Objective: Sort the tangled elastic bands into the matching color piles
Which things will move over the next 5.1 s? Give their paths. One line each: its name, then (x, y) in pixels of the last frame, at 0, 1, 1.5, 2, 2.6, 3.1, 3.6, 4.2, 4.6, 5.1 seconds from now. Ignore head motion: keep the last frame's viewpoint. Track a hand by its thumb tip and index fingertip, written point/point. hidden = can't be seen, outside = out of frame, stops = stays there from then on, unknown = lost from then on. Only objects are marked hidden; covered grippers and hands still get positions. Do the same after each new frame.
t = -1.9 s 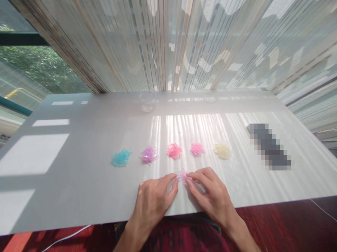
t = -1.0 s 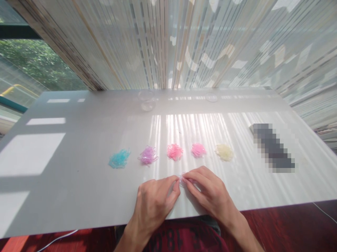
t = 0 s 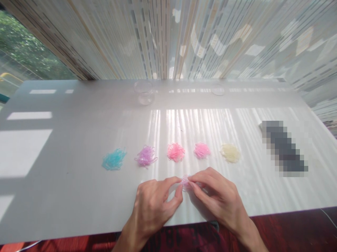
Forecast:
single blue elastic band: hidden hidden hidden hidden hidden (172, 198) (152, 207) (102, 163) hidden hidden
left hand: (178, 183)/(180, 183) (181, 184)/(179, 182) (173, 184)/(176, 181) (171, 181)/(172, 183) (170, 186)/(172, 188) (168, 203)/(168, 195) (145, 209)/(148, 207) (96, 171)/(100, 171) (88, 169)/(92, 163) (173, 197)/(174, 191)
right hand: (193, 183)/(189, 182) (212, 152)/(210, 152) (208, 182)/(203, 178) (197, 190)/(192, 184) (194, 190)/(189, 182) (182, 200)/(175, 200) (164, 207)/(156, 206) (195, 189)/(190, 186) (195, 187)/(191, 185) (208, 196)/(201, 195)

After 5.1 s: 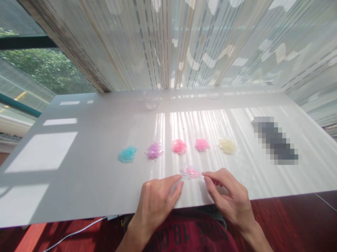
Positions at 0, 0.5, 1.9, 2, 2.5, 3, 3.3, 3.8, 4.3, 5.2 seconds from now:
single blue elastic band: hidden hidden (171, 190) (157, 186) (119, 157) hidden hidden hidden hidden hidden
left hand: (179, 182)/(180, 179) (180, 178)/(181, 181) (166, 193)/(168, 194) (152, 187)/(154, 189) (116, 160)/(116, 163) (144, 170)/(144, 169) (178, 173)/(178, 168) (178, 172)/(179, 173) (187, 177)/(188, 173) (188, 174)/(190, 175)
right hand: (208, 179)/(203, 177) (207, 183)/(201, 181) (179, 192)/(175, 193) (179, 190)/(176, 193) (189, 183)/(185, 184) (206, 173)/(202, 168) (205, 179)/(202, 174) (203, 175)/(200, 170) (199, 176)/(194, 174) (199, 173)/(195, 170)

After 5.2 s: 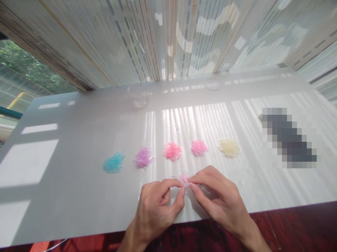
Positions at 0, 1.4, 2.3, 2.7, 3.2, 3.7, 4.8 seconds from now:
left hand: (180, 187)/(182, 188) (161, 162)/(162, 160) (133, 157)/(132, 163) (148, 175)/(150, 171) (166, 177)/(169, 179) (177, 187)/(180, 187) (182, 186)/(184, 185)
right hand: (193, 186)/(188, 184) (198, 172)/(195, 173) (196, 173)/(192, 175) (201, 174)/(195, 173) (202, 182)/(196, 177) (192, 186)/(187, 185) (197, 186)/(192, 185)

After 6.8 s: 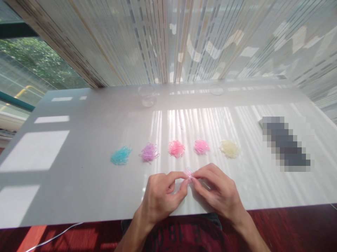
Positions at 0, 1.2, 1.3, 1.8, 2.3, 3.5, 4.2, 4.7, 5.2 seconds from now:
left hand: (185, 180)/(186, 179) (184, 178)/(185, 177) (185, 178)/(185, 177) (139, 161)/(139, 160) (139, 158)/(138, 159) (174, 185)/(175, 184) (177, 188)/(179, 188) (181, 191)/(181, 190) (185, 191)/(184, 192)
right hand: (195, 178)/(192, 179) (197, 178)/(195, 178) (198, 177)/(197, 178) (200, 176)/(196, 175) (199, 175)/(195, 176) (197, 186)/(193, 178) (191, 189)/(186, 189) (190, 191)/(186, 190) (193, 194)/(188, 193)

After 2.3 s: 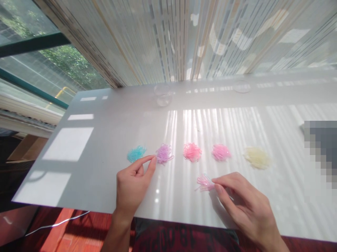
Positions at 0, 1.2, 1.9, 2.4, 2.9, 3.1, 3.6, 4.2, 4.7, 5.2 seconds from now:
single purple elastic band: hidden hidden (200, 195) (202, 197) (205, 199) (201, 200) (192, 199) (158, 157) (158, 154) hidden
left hand: (153, 159)/(152, 159) (189, 192)/(190, 191) (192, 196)/(194, 196) (197, 199)/(197, 198) (201, 200)/(200, 201) (198, 201)/(197, 202) (188, 202)/(190, 202) (154, 161)/(156, 160) (154, 159)/(155, 156) (157, 172)/(157, 165)
right hand: (218, 185)/(214, 186) (216, 197)/(211, 188) (209, 200)/(203, 200) (208, 202)/(204, 201) (211, 206)/(206, 205) (209, 206)/(204, 207) (200, 209)/(194, 208) (217, 190)/(213, 190) (224, 187)/(218, 186) (224, 188)/(218, 186)

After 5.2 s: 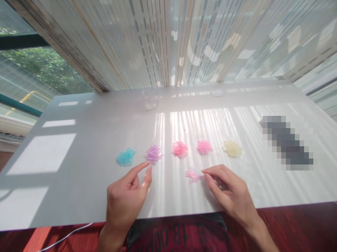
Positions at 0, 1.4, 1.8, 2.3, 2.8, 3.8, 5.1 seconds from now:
single pink elastic band: hidden hidden hidden (197, 182) (193, 167) (202, 150) hidden
left hand: (149, 170)/(149, 164) (145, 168)/(142, 169) (187, 186)/(184, 178) (191, 184)/(194, 182) (189, 169)/(189, 169) (197, 152)/(198, 153) (188, 180)/(185, 175)
right hand: (208, 176)/(203, 176) (206, 179)/(203, 179) (206, 183)/(203, 182) (204, 184)/(200, 184) (210, 172)/(208, 172) (214, 165)/(212, 166) (208, 174)/(202, 172)

